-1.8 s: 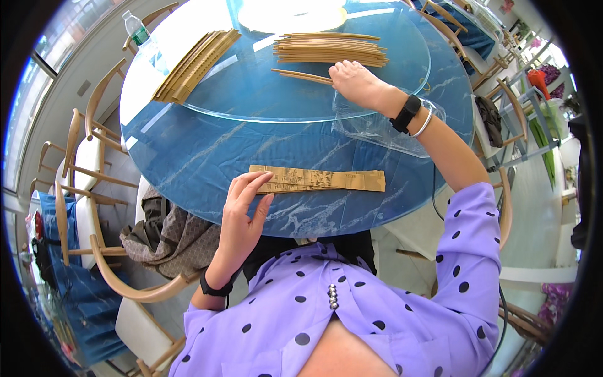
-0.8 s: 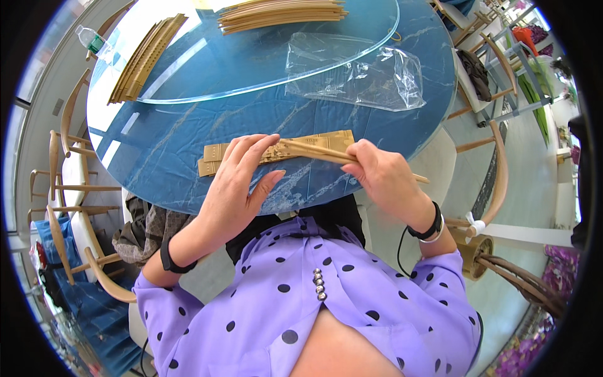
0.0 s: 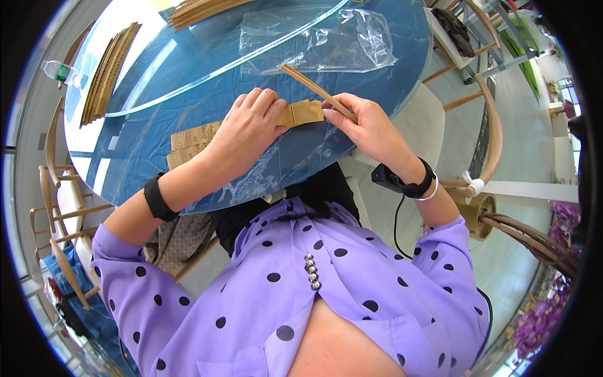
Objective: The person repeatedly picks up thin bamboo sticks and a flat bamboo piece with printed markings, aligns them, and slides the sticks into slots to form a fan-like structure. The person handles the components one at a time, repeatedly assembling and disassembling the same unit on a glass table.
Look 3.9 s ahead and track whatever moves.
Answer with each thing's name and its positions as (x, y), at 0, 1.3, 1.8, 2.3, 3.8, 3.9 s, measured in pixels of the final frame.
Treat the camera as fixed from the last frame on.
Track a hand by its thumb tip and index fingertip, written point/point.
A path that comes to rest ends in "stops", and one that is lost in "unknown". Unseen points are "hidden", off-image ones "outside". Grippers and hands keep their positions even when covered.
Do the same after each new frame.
pair of wooden chopsticks: (341, 108) (321, 113) (324, 118) (351, 116) (324, 136) (300, 145)
gold printed paper chopstick sleeve: (247, 130) (235, 156) (237, 155) (234, 150) (206, 119) (189, 133)
left hand: (285, 129)/(283, 108) (297, 162)/(302, 123) (300, 159)/(301, 127) (288, 154)/(287, 120) (212, 159)/(224, 153) (206, 149)/(232, 148)
right hand: (325, 114)/(330, 113) (305, 148)/(298, 143) (305, 146)/(302, 143) (348, 120)/(345, 130) (304, 146)/(317, 127) (278, 156)/(290, 134)

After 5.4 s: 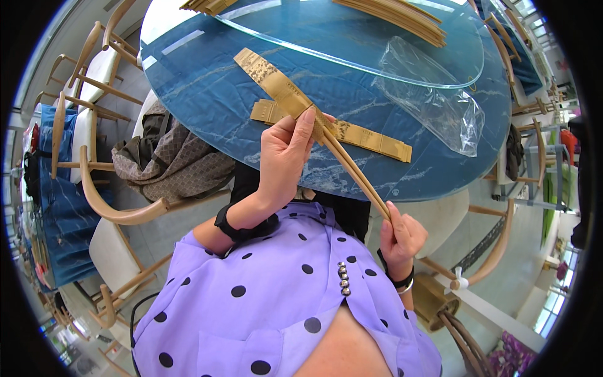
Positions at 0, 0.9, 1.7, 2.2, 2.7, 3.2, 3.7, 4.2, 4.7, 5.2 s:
pair of wooden chopsticks: (356, 173) (358, 175) (367, 189) (372, 197) (379, 206) (385, 215) hidden hidden hidden hidden
gold printed paper chopstick sleeve: (285, 92) (294, 96) (301, 104) (309, 109) (314, 115) (321, 126) (327, 136) (322, 128) (327, 136) (330, 139)
left hand: (309, 112)/(330, 120) (302, 103)/(323, 112) (313, 119)/(332, 126) (320, 119)/(334, 124) (325, 124)/(337, 120) (325, 127)/(337, 126) (329, 132)/(338, 130) (322, 125)/(329, 121) (314, 118)/(324, 115) (299, 107)/(313, 104)
right hand: (383, 215)/(390, 199) (382, 216)/(389, 200) (378, 216)/(386, 200) (380, 215)/(386, 199) (380, 215)/(386, 199) (380, 215)/(388, 200) (379, 216)/(390, 204) (384, 217)/(391, 224) (380, 216)/(389, 220) (378, 216)/(389, 219)

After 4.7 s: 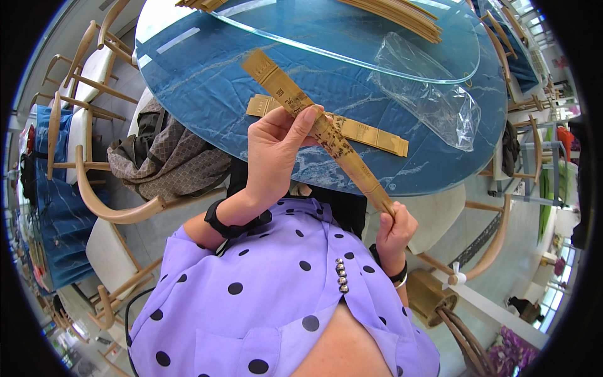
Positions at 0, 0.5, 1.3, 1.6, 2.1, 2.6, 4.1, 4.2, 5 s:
gold printed paper chopstick sleeve: (324, 130) (326, 134) (322, 132) (323, 132) (317, 120) (310, 118) outside outside outside
left hand: (311, 112)/(321, 110) (296, 100)/(310, 99) (288, 95)/(306, 94) (286, 95)/(308, 97) (308, 93)/(332, 95) (308, 90)/(327, 90) outside outside outside
right hand: (377, 210)/(386, 215) (376, 211)/(386, 214) (380, 208)/(379, 218) (383, 209)/(380, 218) (339, 210)/(341, 216) (328, 209)/(341, 202) (327, 225)/(332, 223) (333, 212)/(337, 210) (411, 29)/(414, 26)

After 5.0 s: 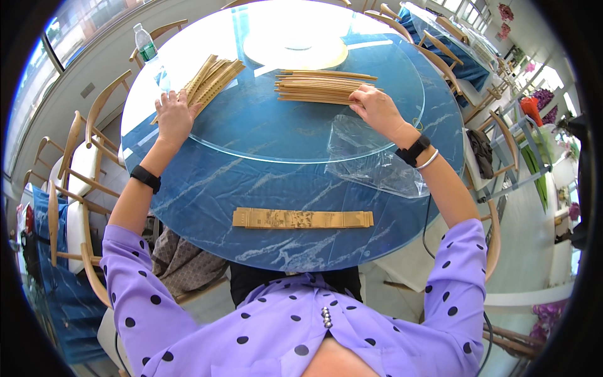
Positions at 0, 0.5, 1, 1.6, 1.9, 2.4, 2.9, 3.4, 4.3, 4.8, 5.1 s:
pair of wooden chopsticks: hidden (325, 99) (325, 108) (327, 115) (358, 66) (340, 117) (331, 111) (328, 114) (332, 147) (337, 270) (368, 254)
left hand: (197, 104)/(180, 91) (185, 109)/(182, 93) (271, 99)/(271, 81) (291, 110)/(285, 93) (329, 107)/(323, 96) (300, 115)/(297, 111) (286, 113)/(276, 103) (275, 110)/(270, 100) (280, 117)/(285, 117) (275, 245)/(312, 247) (318, 246)/(316, 228)
right hand: (352, 104)/(354, 100) (326, 104)/(331, 100) (326, 104)/(328, 98) (340, 118)/(342, 118) (351, 69)/(347, 75) (374, 112)/(375, 108) (374, 113)/(377, 111) (374, 115)/(375, 111) (325, 147)/(330, 143) (322, 281)/(333, 268) (360, 258)/(371, 256)

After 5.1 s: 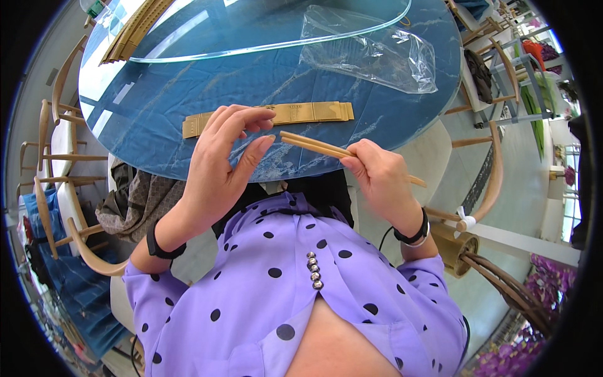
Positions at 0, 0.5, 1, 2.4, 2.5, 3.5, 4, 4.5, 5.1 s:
pair of wooden chopsticks: (349, 156) (369, 112) (352, 108) (331, 120) (331, 121) (375, 147) (335, 140) (314, 143) (314, 143)
gold printed paper chopstick sleeve: (269, 115) (269, 116) (265, 117) (244, 133) (244, 133) (248, 124) (223, 98) (221, 91) (227, 89)
left hand: (273, 141)/(271, 120) (303, 122)/(307, 101) (297, 127)/(304, 104) (305, 158)/(305, 135) (304, 158)/(304, 134) (296, 155)/(301, 113) (244, 115)/(267, 124) (248, 109)/(261, 115) (251, 104)/(263, 108)
right hand: (338, 161)/(353, 158) (368, 119)/(370, 129) (340, 112)/(343, 116) (311, 146)/(312, 144) (310, 145)/(313, 143) (351, 154)/(370, 141) (313, 143)/(329, 132) (300, 149)/(309, 131) (298, 148)/(306, 127)

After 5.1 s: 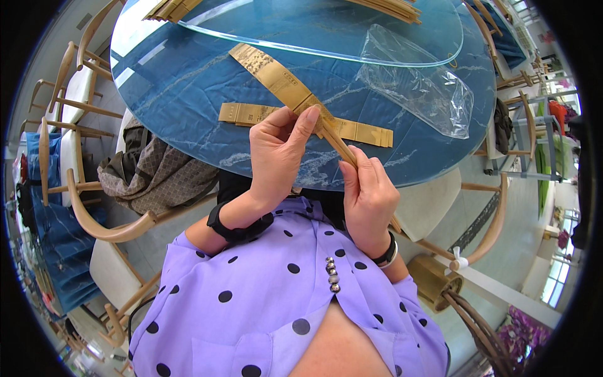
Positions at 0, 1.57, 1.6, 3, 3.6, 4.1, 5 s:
pair of wooden chopsticks: (356, 162) (337, 158) (338, 158) (353, 181) (361, 187) (361, 180) (363, 184)
gold printed paper chopstick sleeve: (285, 86) (252, 82) (253, 81) (267, 98) (277, 108) (262, 102) (273, 110)
left hand: (311, 110)/(319, 116) (277, 101)/(292, 99) (273, 97)/(289, 94) (270, 98)/(290, 98) (267, 92)/(281, 85) (248, 89)/(267, 83) (255, 93)/(276, 89)
right hand: (339, 163)/(352, 145) (356, 192)/(365, 175) (356, 191)/(365, 175) (352, 191)/(361, 175) (353, 190)/(361, 173) (363, 188)/(369, 178) (362, 188)/(364, 192)

